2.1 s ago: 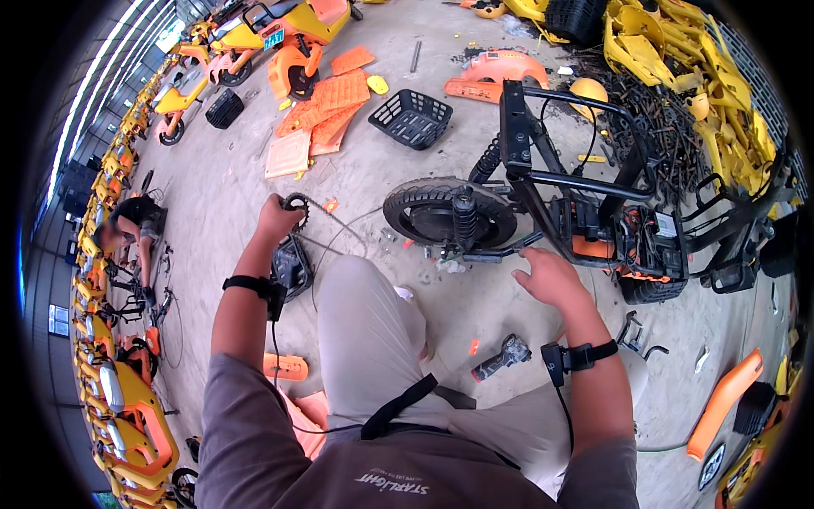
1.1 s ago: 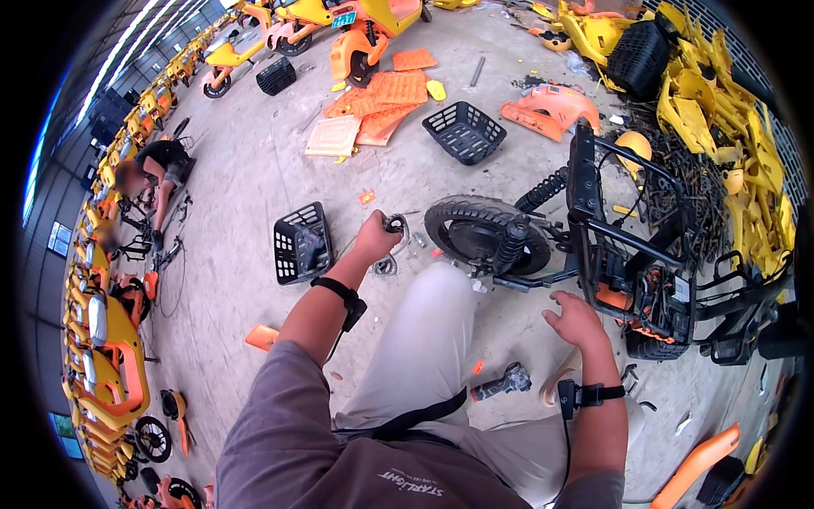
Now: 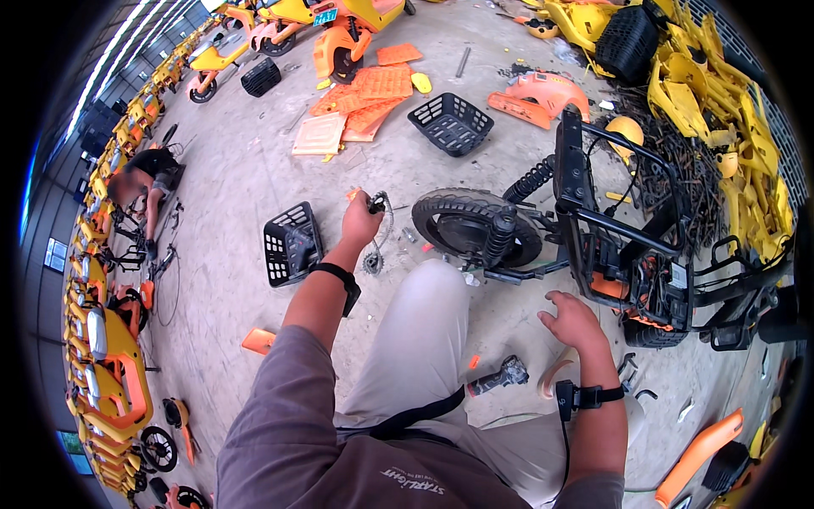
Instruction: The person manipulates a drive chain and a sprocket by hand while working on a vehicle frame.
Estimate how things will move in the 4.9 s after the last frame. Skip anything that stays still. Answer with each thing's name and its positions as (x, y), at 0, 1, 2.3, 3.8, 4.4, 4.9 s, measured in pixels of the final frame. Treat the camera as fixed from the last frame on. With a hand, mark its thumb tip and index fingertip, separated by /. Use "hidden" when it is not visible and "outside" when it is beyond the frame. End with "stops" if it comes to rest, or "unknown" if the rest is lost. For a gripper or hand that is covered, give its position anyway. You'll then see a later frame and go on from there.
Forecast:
large metal sprocket: (376, 204) (422, 212) (449, 252) (417, 255) (430, 294) (413, 269)
metal drive chain: (384, 229) (426, 234) (460, 273) (433, 276) (437, 311) (435, 288)
left hand: (383, 215)/(368, 204) (421, 228)/(414, 211) (460, 265)/(449, 250) (415, 267)/(408, 247) (429, 306)/(419, 285) (423, 274)/(409, 257)

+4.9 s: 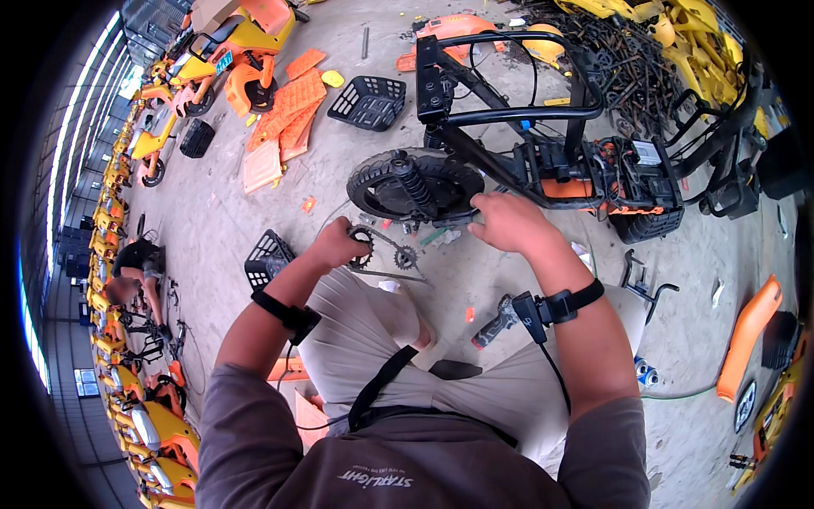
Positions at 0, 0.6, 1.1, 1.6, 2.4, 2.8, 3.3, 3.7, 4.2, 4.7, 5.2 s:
large metal sprocket: (359, 247) (338, 239) (350, 240) (332, 235) (389, 225) (420, 225) (443, 230) (448, 221) (433, 229) (435, 231) (436, 235)
metal drive chain: (387, 257) (362, 248) (377, 252) (363, 245) (402, 241) (424, 241) (466, 246) (467, 247) (441, 218) stops
small metal sprocket: (404, 257) (404, 257) (404, 257) (404, 257) (404, 257) (404, 257) (404, 257) (404, 257) (404, 257) (505, 252) (500, 239)
left hand: (367, 249)/(353, 238) (346, 242)/(329, 231) (357, 242)/(340, 232) (340, 235)/(322, 227) (398, 235)/(383, 222) (425, 238)/(410, 223) (452, 236)/(437, 223) (451, 232)/(438, 215) (436, 244)/(423, 225) (437, 248)/(426, 230) (438, 250)/(427, 231)
right hand: (476, 227)/(482, 208) (475, 227)/(481, 209) (475, 225)/(482, 207) (476, 226)/(483, 209) (478, 226)/(485, 211) (490, 233)/(498, 218) (508, 233)/(514, 217) (536, 250)/(545, 240) (519, 281)/(528, 275) (507, 295)/(520, 276) (510, 276)/(521, 272)

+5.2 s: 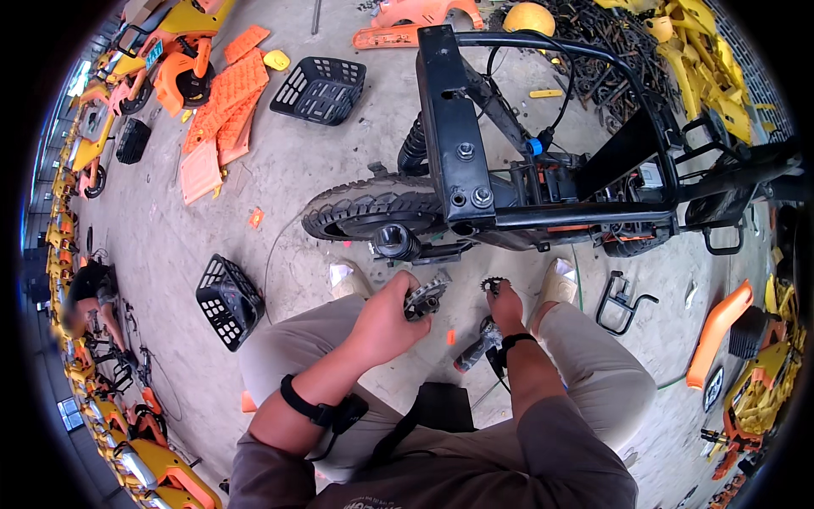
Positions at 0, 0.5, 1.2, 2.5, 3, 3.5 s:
large metal sprocket: (425, 299) (438, 298) (448, 300) (537, 283) (500, 275) (447, 253)
metal drive chain: (435, 281) (447, 288) (489, 330) (563, 305) (527, 322) (499, 288)
small metal sprocket: (493, 285) outside (598, 330) (636, 301) (640, 327) (544, 485)
left hand: (429, 318)/(413, 295) (440, 316)/(438, 286) (435, 320)/(431, 257) (527, 317)/(528, 245) (505, 302)/(494, 205) (468, 290)/(412, 155)
right hand: (488, 293)/(500, 287) (514, 319)/(513, 283) (561, 258)/(537, 210) (554, 234)/(561, 190) (549, 232)/(576, 196) (549, 284)/(556, 229)

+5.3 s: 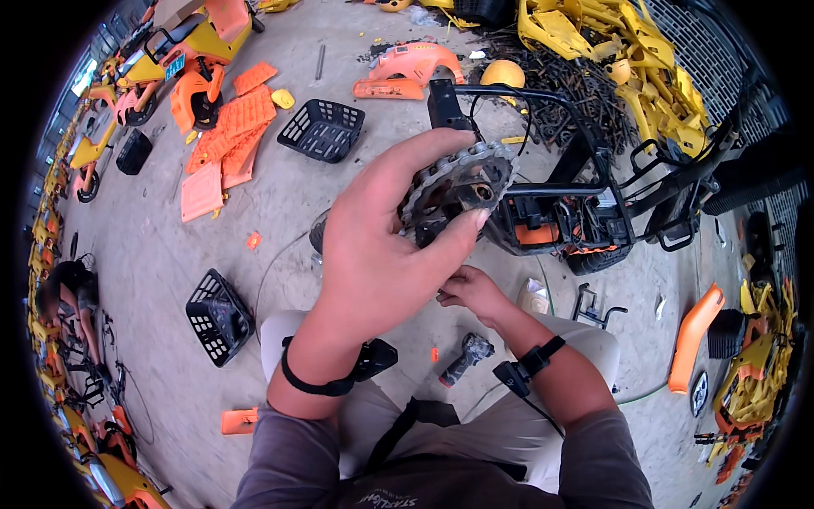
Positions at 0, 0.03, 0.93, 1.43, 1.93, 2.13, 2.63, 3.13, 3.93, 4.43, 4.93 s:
large metal sprocket: (460, 190) (461, 190) (464, 190) (459, 188) (455, 187) (447, 179) (451, 183) (450, 186) (450, 190) (449, 187) (440, 188)
metal drive chain: (490, 155) (490, 157) (489, 157) (488, 158) (481, 154) (478, 148) (491, 162) (490, 175) (485, 156) stops
right hand: (441, 284)/(438, 278) (441, 284)/(439, 279) (437, 278)/(439, 272) (439, 274)/(438, 270) (448, 265)/(444, 263) (453, 261)/(449, 259) (458, 257)/(458, 253) (458, 260)/(470, 254) (460, 252)/(461, 250) stops

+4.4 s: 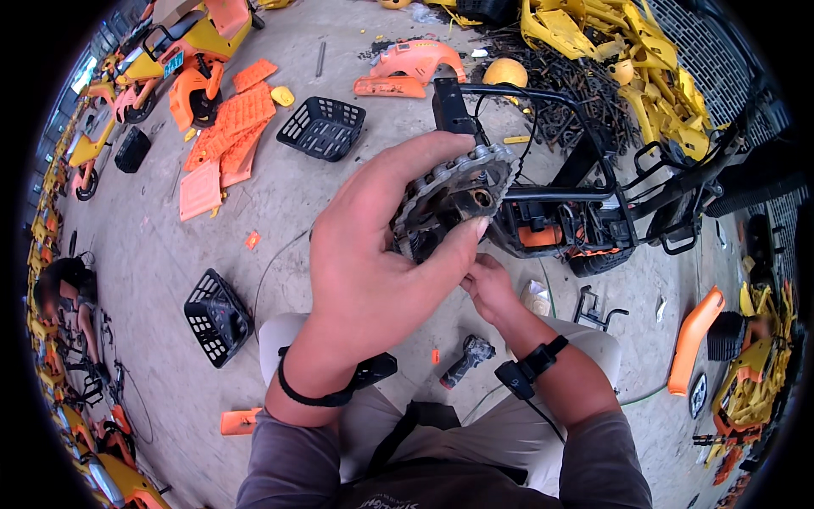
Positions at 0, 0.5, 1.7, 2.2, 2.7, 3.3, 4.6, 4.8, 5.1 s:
large metal sprocket: (458, 195) (449, 195) (450, 202) (458, 209) (467, 222) (453, 209) stops
metal drive chain: (490, 155) (487, 158) (478, 158) (484, 168) (482, 182) (468, 161) stops
left hand: (468, 230)/(449, 143) (473, 237)/(445, 142) (468, 255)/(437, 146) (475, 273)/(451, 160) (478, 297)/(454, 169) (472, 276)/(421, 145) (468, 274)/(440, 148) stops

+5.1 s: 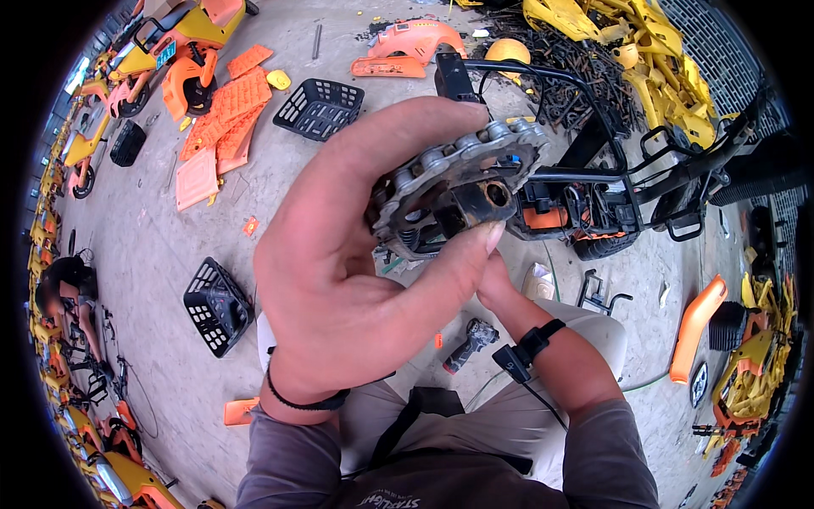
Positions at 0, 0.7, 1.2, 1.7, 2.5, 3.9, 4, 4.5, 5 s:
large metal sprocket: (458, 185) (463, 190) (464, 191) (474, 199) hidden (477, 189) (475, 186) (460, 168) (486, 197)
metal drive chain: (467, 144) (468, 150) (469, 152) (472, 161) (466, 155) (470, 150) (466, 147) (456, 108) (460, 144)
left hand: (480, 260)/(443, 114) (485, 266)/(455, 120) (487, 268)/(456, 121) (488, 274)/(463, 131) unknown
right hand: (456, 250)/(465, 243) (453, 253)/(465, 247) (450, 255)/(461, 249) (451, 253)/(460, 249) (452, 252)/(461, 248) (443, 263)/(455, 254) (442, 265)/(453, 255) (431, 277)/(442, 264) (429, 272)/(443, 260)

